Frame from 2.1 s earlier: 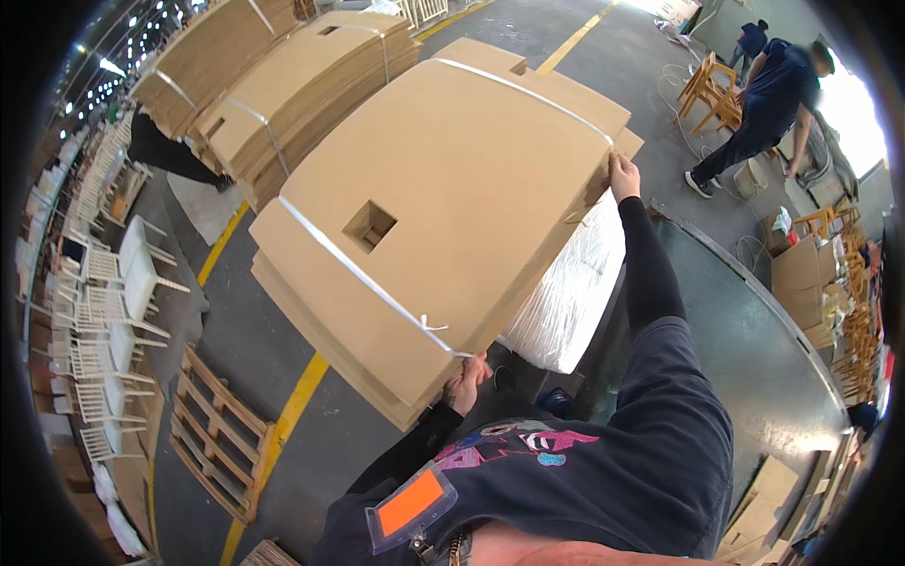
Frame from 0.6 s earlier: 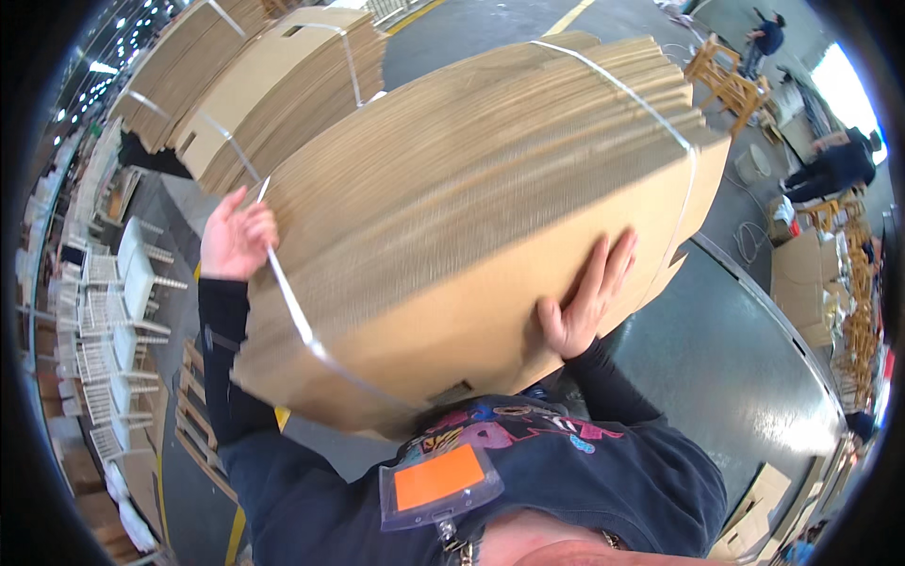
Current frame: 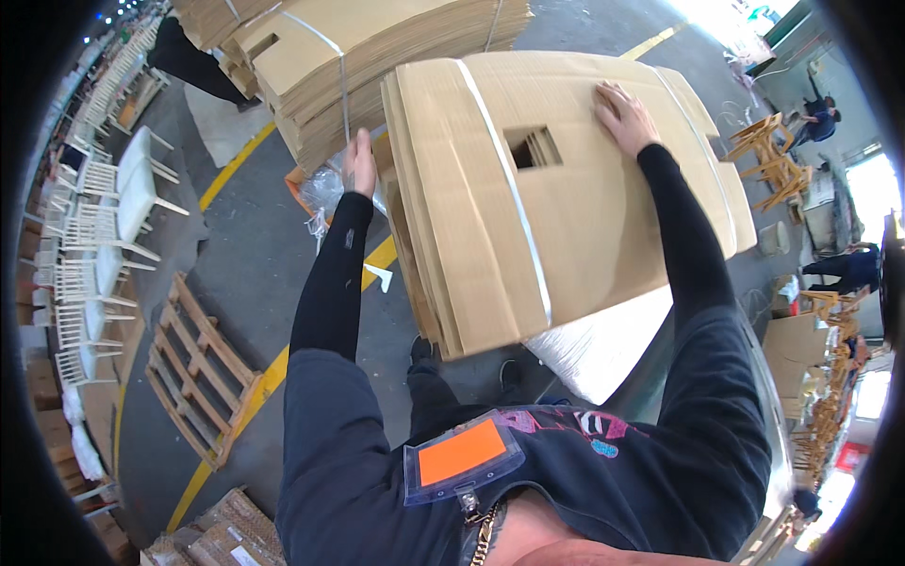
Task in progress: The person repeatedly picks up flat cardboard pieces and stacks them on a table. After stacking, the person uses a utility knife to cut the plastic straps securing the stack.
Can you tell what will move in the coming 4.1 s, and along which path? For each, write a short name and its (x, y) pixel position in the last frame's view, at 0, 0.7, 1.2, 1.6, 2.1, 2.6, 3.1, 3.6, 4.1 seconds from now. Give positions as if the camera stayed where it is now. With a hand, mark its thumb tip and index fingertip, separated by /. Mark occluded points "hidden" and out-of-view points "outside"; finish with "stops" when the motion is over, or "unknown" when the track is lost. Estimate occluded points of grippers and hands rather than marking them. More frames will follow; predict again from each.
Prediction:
bundle of flat cardboard sheets: (559, 198) (575, 232) (579, 217) (588, 235) (561, 233) (545, 229) (555, 242) (569, 236) (549, 246)
white plastic strap: (512, 184) (556, 261) (555, 260) (548, 287) (482, 331) (445, 366) (467, 344) (503, 317) (479, 324)
white plastic strap: (703, 149) (683, 139) (673, 121) (666, 121) (640, 111) (622, 106) (627, 118) (652, 127) (661, 128)
left hand: (379, 127)/(384, 133) (394, 208)/(406, 200) (346, 216)/(377, 215) (415, 108)/(424, 119) (552, 123)/(536, 118) (544, 127)/(526, 122) (471, 142)/(454, 110) (397, 329)/(423, 352) (460, 359)/(443, 336)
right hand: (607, 115)/(608, 91) (678, 292)/(692, 283) (678, 286)/(697, 274) (681, 293)/(701, 284) (712, 132)/(726, 137) (683, 115)/(691, 128) (700, 173)/(723, 163) (711, 224)/(742, 218) (701, 158)/(722, 155)

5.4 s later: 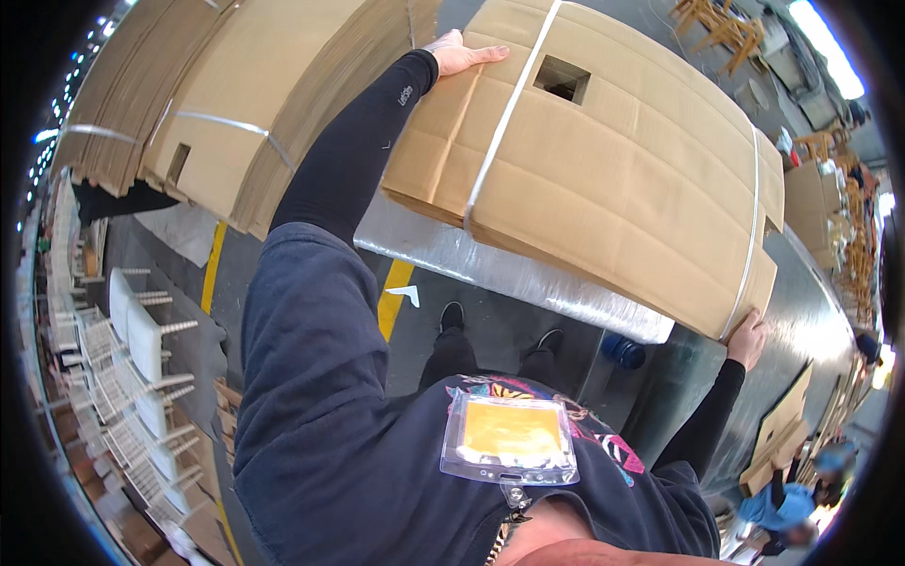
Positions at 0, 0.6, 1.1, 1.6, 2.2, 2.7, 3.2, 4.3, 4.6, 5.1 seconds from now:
yellow utility knife: hidden (368, 172) (504, 356) (572, 395) (495, 366) (472, 295) (378, 289) (458, 348) (460, 356) (470, 375)
white plastic strap: (509, 110) (536, 112) (507, 85) (507, 85) (507, 103) (522, 102) (513, 116) (480, 168) (480, 168) (548, 93)
white plastic strap: (754, 226) (762, 230) (757, 295) stops
left hand: (505, 50)/(467, 39) (372, 183)/(365, 177) (477, 347)/(475, 334) (448, 286)/(453, 282) (458, 180)/(451, 181) (516, 172)/(488, 144) (514, 174)/(475, 150) (453, 228)/(461, 209) (461, 217)/(463, 206) (520, 117)/(511, 110)
right hand: (759, 304)/(757, 322) (770, 310)/(779, 317) (495, 360)/(489, 331) (564, 378)/(548, 372) (504, 342)/(490, 337) (478, 274)/(471, 267) (383, 304)/(392, 291) (466, 324)/(458, 322) (476, 340)/(469, 339) (480, 351)/(472, 346)

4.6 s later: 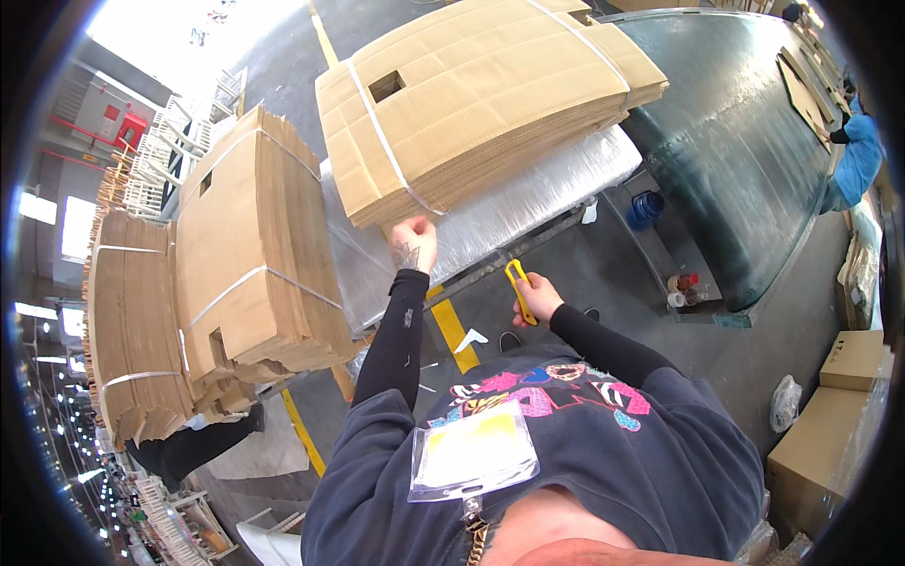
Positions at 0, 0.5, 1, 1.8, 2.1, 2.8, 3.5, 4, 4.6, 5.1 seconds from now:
yellow utility knife: (520, 289) (539, 293) (561, 290) (529, 251) (497, 213) (455, 197) (689, 191) (720, 156) (707, 141) (710, 129)
white plastic strap: (379, 130) (398, 95) (391, 93) (384, 110) (383, 117) (393, 106) (359, 92) stops
white plastic strap: (587, 38) (587, 38) (587, 38) (587, 38) (587, 38) (587, 38) (587, 38) (595, 60) (588, 56) (586, 61)
left hand: (437, 210)/(434, 206) (410, 128)/(404, 132) (398, 127)/(392, 132) (403, 132)/(401, 142) (391, 123)/(394, 139) (409, 123)/(412, 125) (590, 77)/(593, 76) (593, 66)/(603, 67) (588, 62)/(597, 61) (589, 63)/(591, 61)
right hand: (526, 278)/(524, 285) (535, 280)/(529, 286) (550, 278)/(544, 285) (513, 249)/(503, 251) (484, 211)/(478, 218) (440, 214)/(439, 222) (677, 188)/(659, 186) (697, 166)/(685, 169) (688, 154)/(674, 154) (686, 143)/(673, 150)

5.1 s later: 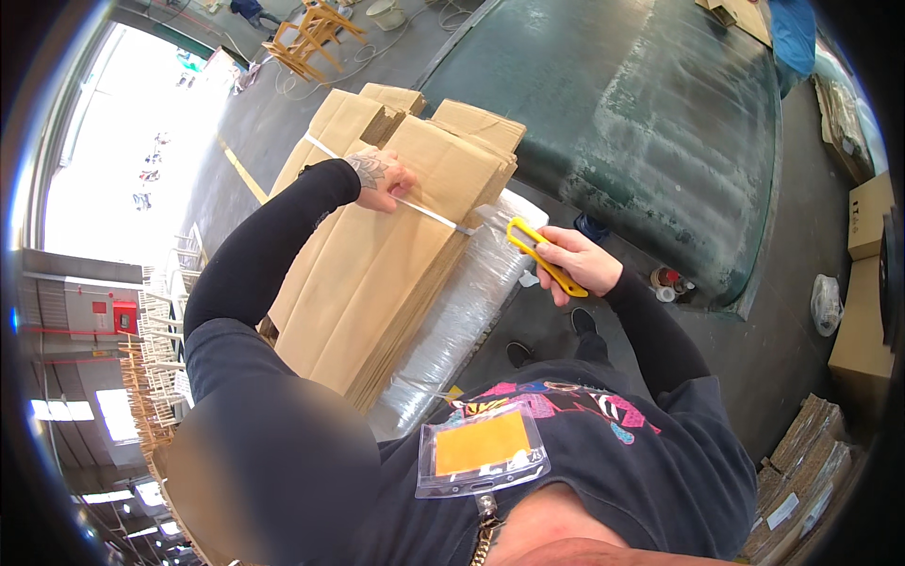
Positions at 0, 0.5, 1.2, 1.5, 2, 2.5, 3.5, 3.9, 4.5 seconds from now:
yellow utility knife: (543, 255) (513, 229) (508, 260) (520, 225) (515, 304) (506, 297) (353, 436) stops
white plastic strap: (248, 325) (248, 325) (248, 325) (248, 325) (248, 325) (248, 325) (248, 325) (248, 325) (289, 379)
white plastic strap: (389, 194) (376, 182) (368, 181) (364, 178) (387, 128) (367, 179) (367, 179) (367, 179) (410, 184)
left hand: (387, 206)/(390, 198) (427, 221)/(422, 220) (423, 218)/(416, 220) (422, 216)/(414, 217) (395, 121)/(397, 125) (332, 343)/(302, 299) (365, 467)/(371, 468) (395, 431)/(398, 432) (435, 378)/(453, 376)
right hand: (539, 244)/(529, 256) (506, 226)/(505, 241) (497, 262)/(495, 278) (505, 225)/(510, 241) (498, 309)/(498, 316) (496, 285)/(491, 309) (388, 440)/(386, 428) (526, 282)/(531, 269) (521, 248)/(533, 241)

